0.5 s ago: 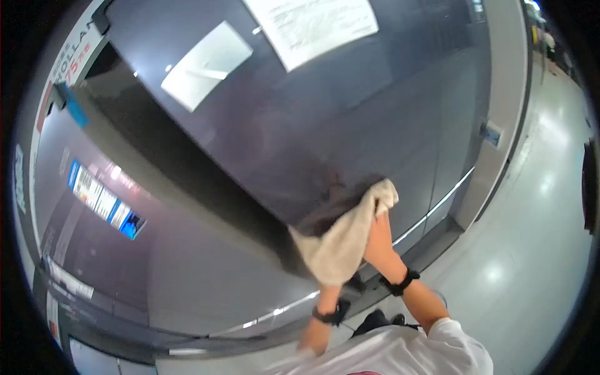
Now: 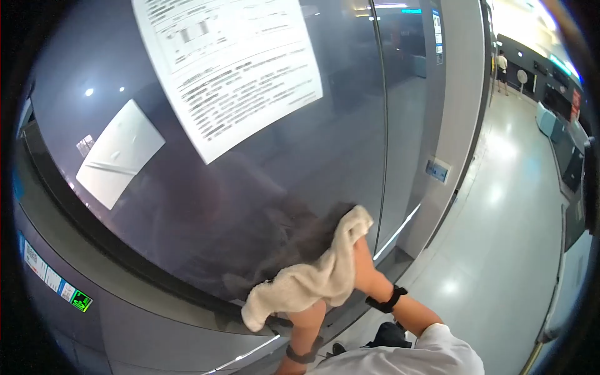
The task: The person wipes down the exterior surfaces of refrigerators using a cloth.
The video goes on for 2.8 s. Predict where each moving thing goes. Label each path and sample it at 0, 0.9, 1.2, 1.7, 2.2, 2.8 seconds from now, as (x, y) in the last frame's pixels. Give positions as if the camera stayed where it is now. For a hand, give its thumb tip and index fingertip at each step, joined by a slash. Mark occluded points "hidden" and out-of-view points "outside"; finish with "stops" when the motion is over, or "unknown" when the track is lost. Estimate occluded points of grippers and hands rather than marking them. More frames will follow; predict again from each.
beige cleaning cloth: (317, 277) (381, 109) (401, 109) (421, 95) (424, 85) (406, 48)
left hand: (312, 287)/(297, 275) (381, 115)/(358, 87) (379, 131)/(355, 99) (397, 116)/(386, 83) (407, 84)/(397, 66) (393, 24)/(382, 1)
right hand: (330, 253)/(335, 223) (399, 134)/(398, 99) (425, 100)/(426, 69) (443, 82)/(439, 69) (440, 83)/(437, 65) (433, 61)/(429, 45)

